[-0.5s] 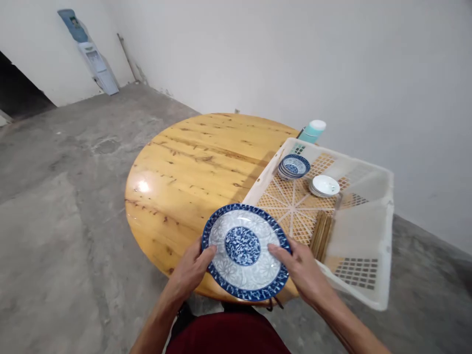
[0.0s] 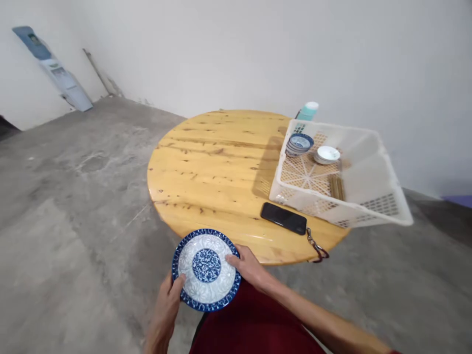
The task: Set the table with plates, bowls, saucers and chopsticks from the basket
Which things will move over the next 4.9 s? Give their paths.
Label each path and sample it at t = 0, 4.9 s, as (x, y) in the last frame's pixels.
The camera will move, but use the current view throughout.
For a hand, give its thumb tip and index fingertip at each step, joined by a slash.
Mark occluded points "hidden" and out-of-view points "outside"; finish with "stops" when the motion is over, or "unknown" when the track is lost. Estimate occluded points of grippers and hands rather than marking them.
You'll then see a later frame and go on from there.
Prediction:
blue and white patterned plate: (206, 268) (212, 192)
left hand: (187, 274)/(188, 267) (206, 180)/(214, 180)
right hand: (226, 258)/(223, 259) (212, 209)/(217, 207)

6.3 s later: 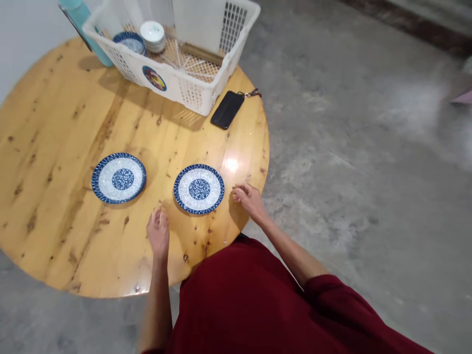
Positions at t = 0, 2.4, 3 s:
blue and white patterned plate: (119, 178) (113, 179) (113, 240)
left hand: (164, 213)/(163, 208) (90, 191)/(92, 178) (92, 237)/(104, 218)
right hand: (235, 189)/(234, 188) (140, 186)/(141, 183) (123, 262)/(130, 260)

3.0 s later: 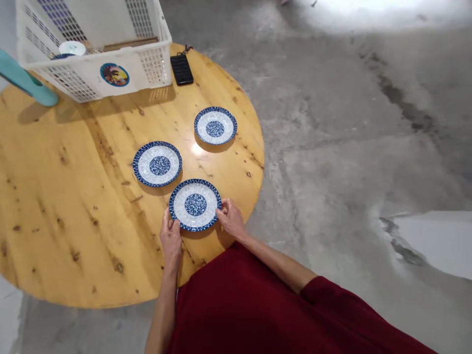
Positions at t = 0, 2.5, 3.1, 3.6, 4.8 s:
blue and white patterned plate: (195, 205) (194, 215) stops
blue and white patterned plate: (158, 164) (157, 166) (142, 159) (129, 166) (90, 248)
left hand: (178, 217)/(170, 206) (147, 179)/(149, 184) (128, 174)/(130, 180) (116, 186)/(116, 192) (81, 266)/(87, 268)
right hand: (217, 210)/(219, 207) (179, 167)/(178, 169) (163, 160)/(165, 159) (157, 162)/(161, 159) unknown

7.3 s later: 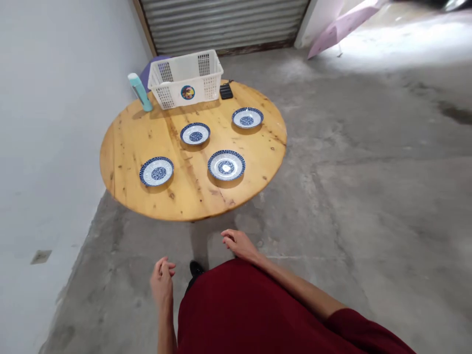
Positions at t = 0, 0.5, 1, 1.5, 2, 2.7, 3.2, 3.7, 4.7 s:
blue and white patterned plate: (195, 135) (195, 135) (195, 135) (195, 135) (195, 135) (195, 135) (193, 138) (139, 138) (133, 136)
left hand: (168, 261)/(169, 257) (121, 257)/(126, 253) (127, 202)/(132, 201) (144, 170)/(145, 176) (145, 170)/(145, 175) (140, 169)/(141, 175) (132, 170)/(135, 173) (128, 143)/(130, 147) (125, 142)/(126, 146)
right hand: (226, 238)/(219, 237) (179, 250)/(175, 248) (176, 196)/(177, 194) (168, 177)/(169, 177) (169, 177)/(168, 176) (181, 159)/(184, 160) (191, 149)/(190, 146) (145, 145)/(146, 144) (130, 149)/(132, 148)

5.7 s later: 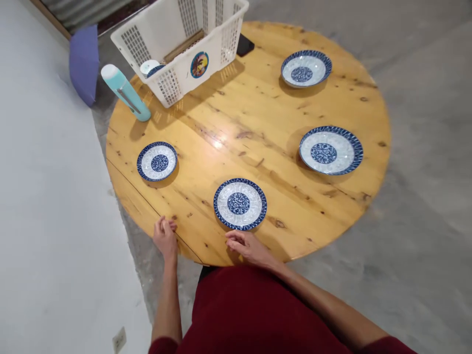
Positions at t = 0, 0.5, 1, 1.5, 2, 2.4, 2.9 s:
left hand: (165, 219)/(167, 216) (216, 224)/(216, 222) (226, 212)/(224, 213) (222, 211)/(220, 213) stops
right hand: (228, 242)/(224, 240) (257, 249)/(252, 245) (273, 261)/(267, 254) (268, 262)/(261, 255) (269, 274)/(262, 263) (268, 281)/(262, 272) (281, 283)/(273, 273)

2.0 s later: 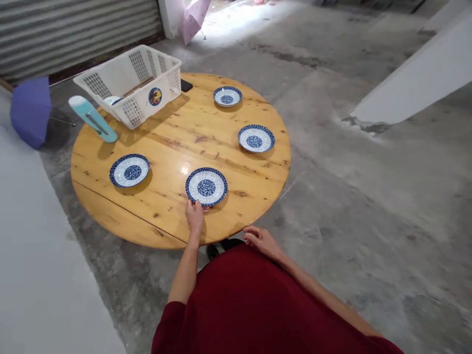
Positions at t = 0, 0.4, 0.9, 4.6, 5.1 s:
blue and white patterned plate: (206, 187) (206, 188) (206, 186) (211, 161) (211, 161)
left hand: (198, 199)/(198, 200) (199, 198)/(198, 202) (199, 196)/(196, 201) (254, 59)/(254, 64) (245, 51)/(248, 59)
right hand: (245, 235)/(240, 233) (247, 243)/(242, 241) (257, 242)/(251, 239) unknown

